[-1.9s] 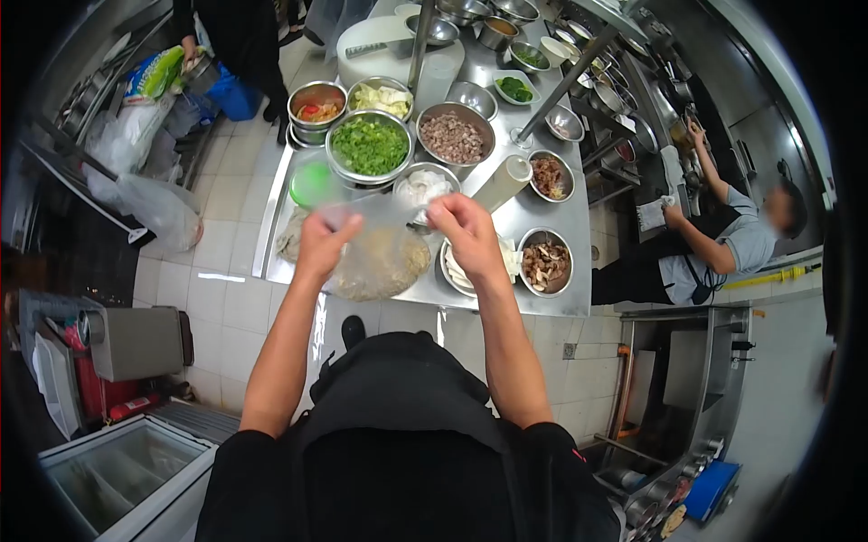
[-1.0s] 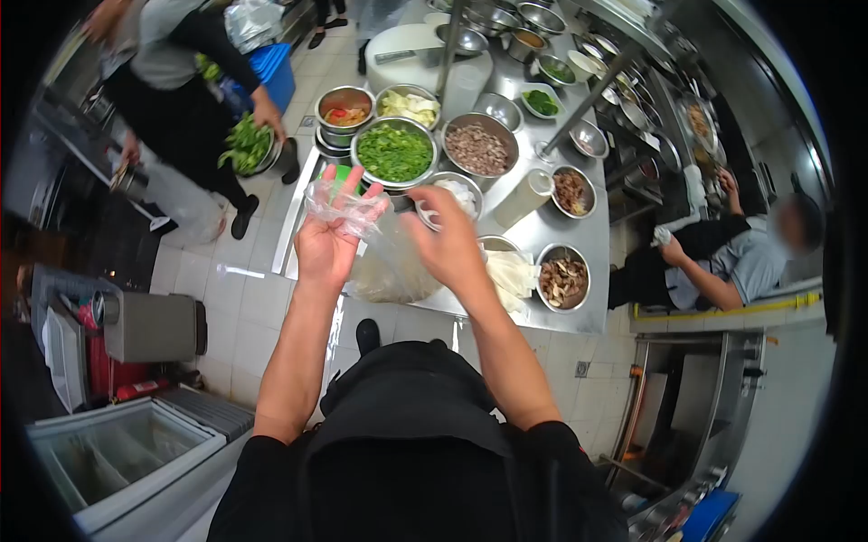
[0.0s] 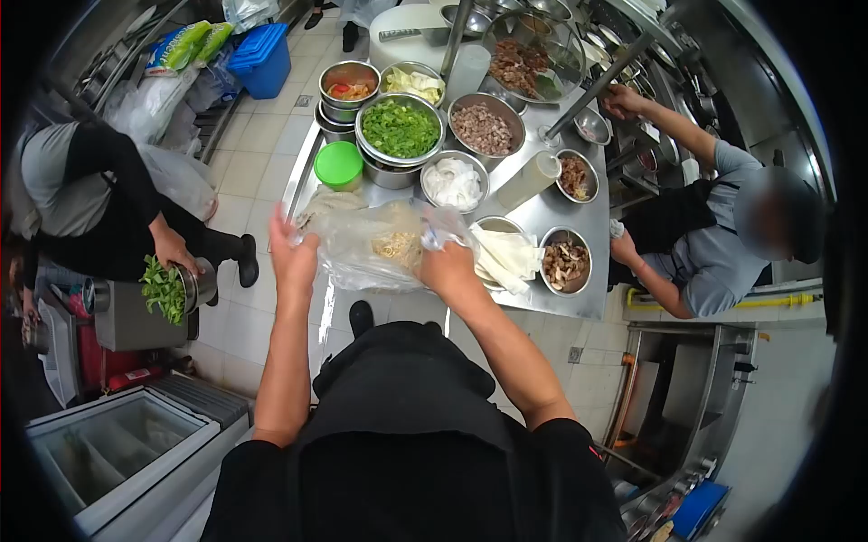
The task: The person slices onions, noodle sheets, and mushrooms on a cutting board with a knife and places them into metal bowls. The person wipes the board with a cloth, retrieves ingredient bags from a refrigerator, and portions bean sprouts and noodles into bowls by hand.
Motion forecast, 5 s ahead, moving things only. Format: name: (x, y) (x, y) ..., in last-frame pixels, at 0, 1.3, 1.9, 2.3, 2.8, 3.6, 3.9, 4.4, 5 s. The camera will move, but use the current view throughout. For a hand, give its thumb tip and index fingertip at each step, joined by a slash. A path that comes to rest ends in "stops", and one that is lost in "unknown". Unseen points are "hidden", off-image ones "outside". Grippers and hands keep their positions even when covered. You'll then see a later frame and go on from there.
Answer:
clear plastic bag of bean sprouts: (380, 244) (392, 247) (392, 231) (392, 230) (384, 225) (410, 237) (408, 248) (393, 260) (416, 243)
handful of bean sprouts: hidden hidden hidden hidden hidden (432, 195) (417, 205) (391, 200) (621, 218)
left hand: (309, 235)/(290, 203) (398, 245)/(394, 228) (375, 255)/(371, 248) (386, 244)/(385, 231) (381, 243)/(382, 230) (391, 248)/(375, 219) (388, 269)/(374, 223) (361, 249)/(358, 231) (354, 240)/(370, 226)
right hand: (420, 253)/(423, 214) (399, 246)/(397, 235) (397, 242)/(397, 236) (415, 226)/(410, 215) (408, 223)/(405, 206) (444, 208)/(444, 182) (423, 226)/(421, 195) (400, 225)/(395, 187) (614, 238)/(616, 217)

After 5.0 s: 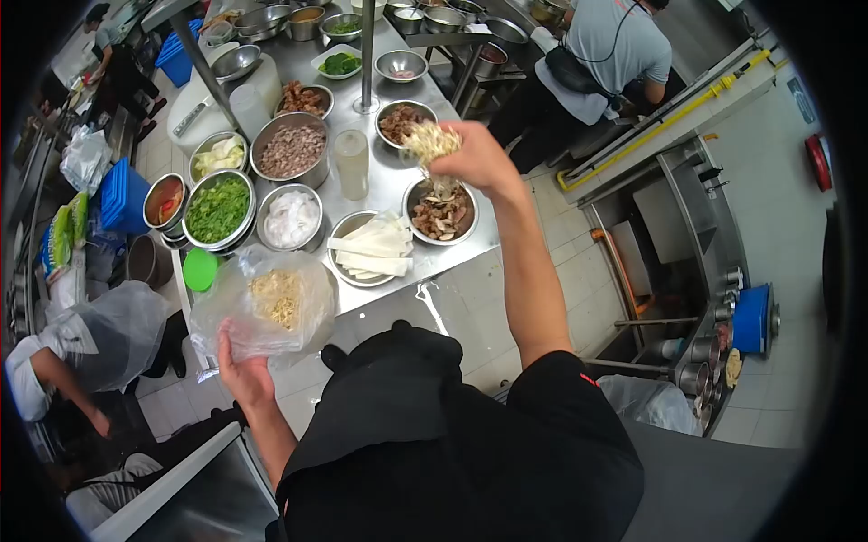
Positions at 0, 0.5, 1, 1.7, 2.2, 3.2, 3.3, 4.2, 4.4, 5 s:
clear plastic bag of bean sprouts: (269, 301) (267, 304) (241, 324) (239, 329) (260, 314) (284, 308) (283, 313) (259, 323) (233, 342) (176, 466)
handful of bean sprouts: (430, 142) (435, 210) (435, 210) (435, 210) (435, 210) hidden hidden hidden hidden hidden
handful of bean sprouts: hidden hidden hidden (264, 305) (240, 289) (437, 203) (445, 202) hidden hidden hidden
left hand: (219, 336)/(227, 314) (219, 343)/(226, 321) (235, 359)/(236, 334) (221, 362)/(226, 338) (224, 354)/(229, 329) (236, 355)/(234, 334) (241, 355)/(237, 342) (222, 378)/(224, 376) (215, 384)/(221, 383) (210, 433)/(166, 421)
right hand: (432, 168)/(423, 145) (453, 198)/(450, 167) (274, 312)/(270, 308) (273, 302)/(260, 301) (244, 302)/(226, 283) (443, 193)/(439, 188) (455, 187)/(451, 180) (395, 236)/(394, 220) (248, 309)/(242, 286) (145, 483)/(146, 473)

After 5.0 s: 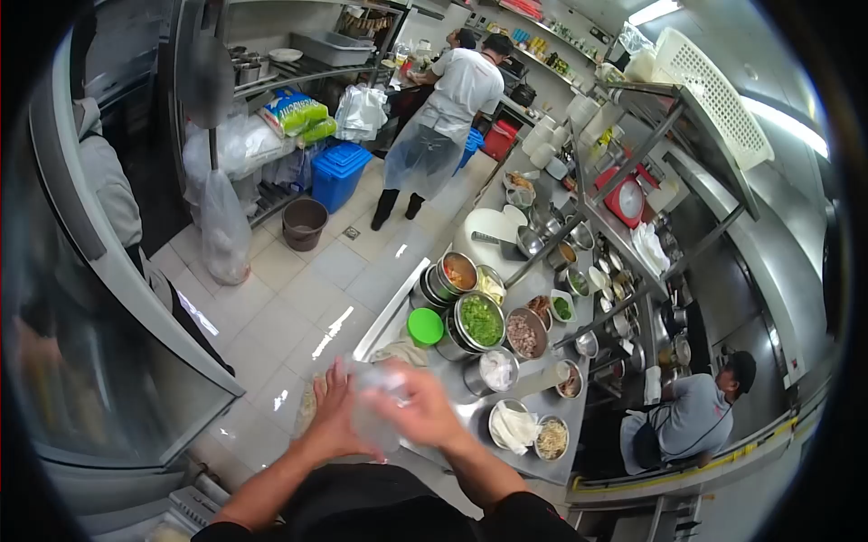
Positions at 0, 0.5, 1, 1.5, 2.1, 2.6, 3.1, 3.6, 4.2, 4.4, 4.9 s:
clear plastic bag of bean sprouts: (350, 411) (309, 324) (290, 168) (240, 150) (254, 119) (186, 144) (111, 143) (73, 267) (50, 340) hidden hidden
left hand: (373, 420)/(353, 373) (321, 323)/(320, 306) (301, 185)/(297, 187) (251, 149)/(248, 144) (246, 140)/(243, 136) (183, 162)/(179, 159) (116, 159)/(107, 157) (212, 247)/(213, 260) (219, 250)/(227, 261) (238, 253)/(247, 262) (297, 229)/(304, 235)
right hand: (369, 400)/(372, 395) (300, 281)/(312, 288) (327, 186)/(331, 188) (259, 148)/(257, 155) (243, 133)/(239, 130) (188, 157)/(182, 156) (127, 163)/(119, 177) (78, 276)/(79, 294) (71, 324)/(74, 330) (64, 256)/(65, 273) (232, 258)/(230, 257)

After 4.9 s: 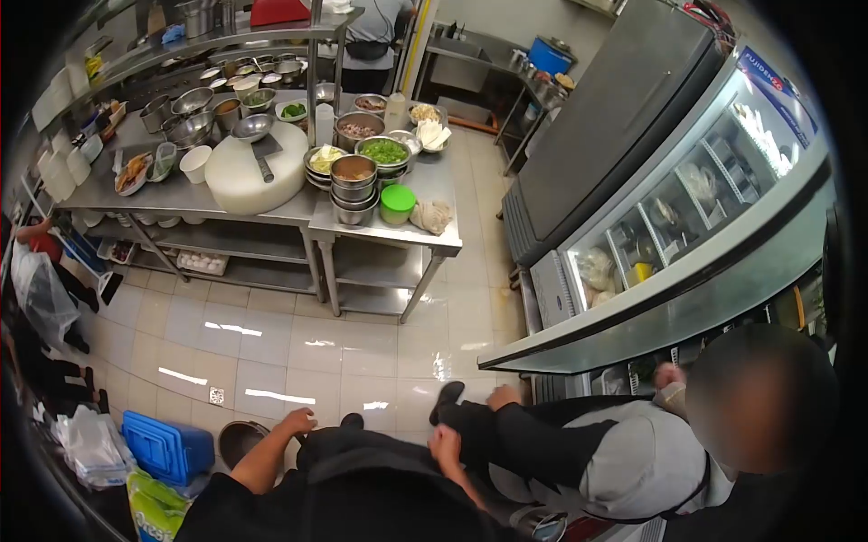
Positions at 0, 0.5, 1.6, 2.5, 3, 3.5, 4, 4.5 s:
glass refrigerator door: (685, 203) (685, 203) (685, 203) (685, 203) (685, 203) (685, 203) (685, 203) (681, 168)
left hand: (318, 424)/(311, 416) (305, 387)/(300, 382) (167, 178)/(175, 183) (194, 137)/(193, 147) (216, 105)/(220, 105) (354, 136)/(372, 153) (548, 226)/(552, 233) (644, 175)/(638, 168)
right hand: (434, 438)/(438, 439) (407, 365)/(413, 356) (374, 316)/(377, 314) (271, 195)/(277, 197) (320, 306)/(331, 307) (381, 364)/(388, 364) (462, 388)/(468, 392) (507, 384)/(505, 389)

